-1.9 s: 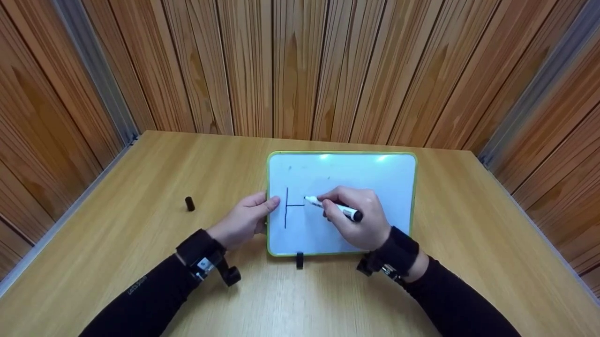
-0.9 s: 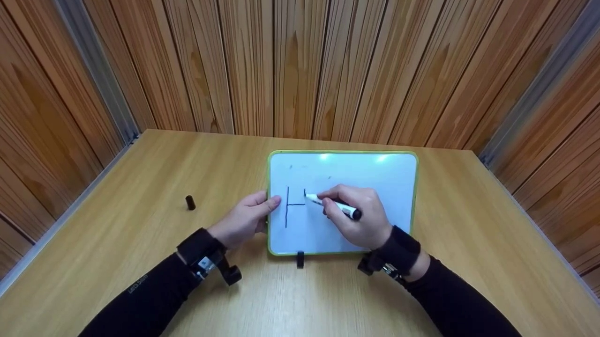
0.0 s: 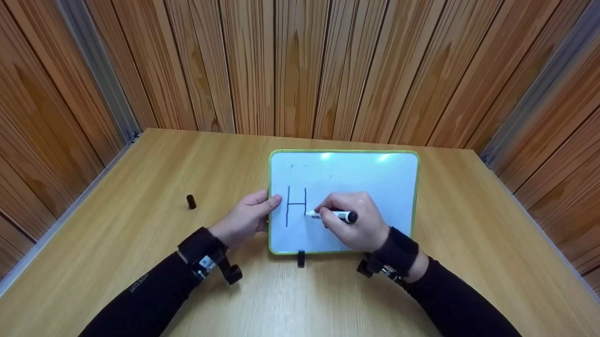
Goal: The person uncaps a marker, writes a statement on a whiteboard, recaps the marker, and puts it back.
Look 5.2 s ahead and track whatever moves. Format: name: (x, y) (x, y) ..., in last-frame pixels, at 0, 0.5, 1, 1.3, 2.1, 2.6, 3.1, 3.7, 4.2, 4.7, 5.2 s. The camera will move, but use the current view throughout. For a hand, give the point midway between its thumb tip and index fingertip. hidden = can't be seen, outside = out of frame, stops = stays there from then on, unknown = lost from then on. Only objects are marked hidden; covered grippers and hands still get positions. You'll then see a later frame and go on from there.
white marker with black end: (332, 215) (329, 220) (332, 219) (336, 215) (338, 215) (341, 213) (345, 209) (340, 211) (337, 217) (338, 220) (342, 218)
right hand: (323, 215) (322, 220) (324, 219) (329, 214) (330, 213) (334, 211) (340, 207) (333, 208) (328, 216) (330, 220) (336, 217)

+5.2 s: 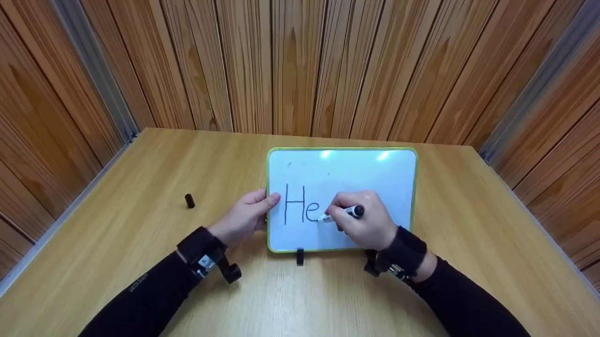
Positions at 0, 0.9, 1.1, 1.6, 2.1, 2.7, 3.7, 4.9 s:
white marker with black end: (340, 215) (356, 204) (358, 205) (356, 207) (354, 204) (354, 208) (353, 221) (362, 204)
right hand: (334, 214) (348, 203) (351, 201) (349, 205) (348, 202) (345, 205) (344, 220) (355, 201)

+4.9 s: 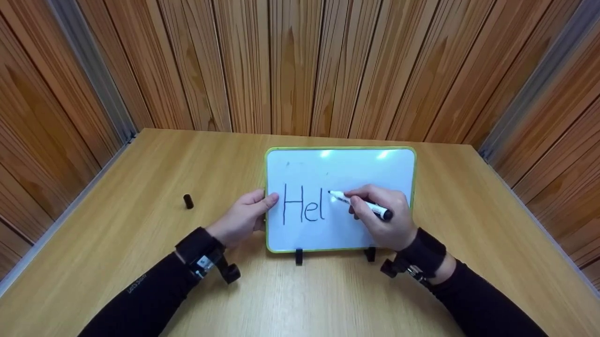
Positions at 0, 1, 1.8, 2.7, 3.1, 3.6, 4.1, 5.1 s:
white marker with black end: (361, 203) (358, 206) (355, 216) (364, 213) (366, 209) (363, 209) (360, 215) (366, 207)
right hand: (354, 201) (350, 204) (347, 215) (359, 212) (360, 207) (356, 207) (353, 215) (360, 205)

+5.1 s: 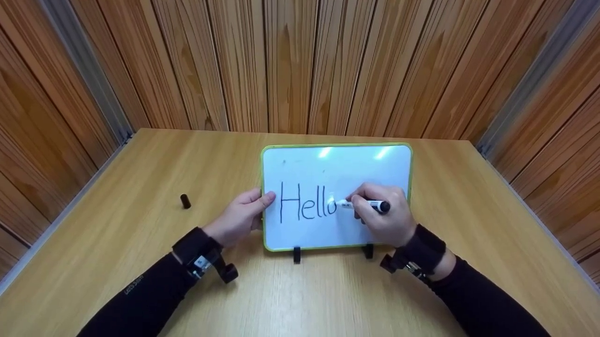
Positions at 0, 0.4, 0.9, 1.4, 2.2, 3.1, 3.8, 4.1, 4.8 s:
white marker with black end: (363, 204) (360, 205) (363, 207) (376, 207) (379, 209) (376, 212) (377, 214) (380, 208) (381, 208)
right hand: (357, 202) (354, 203) (357, 204) (370, 204) (372, 205) (369, 209) (370, 212) (373, 205) (374, 204)

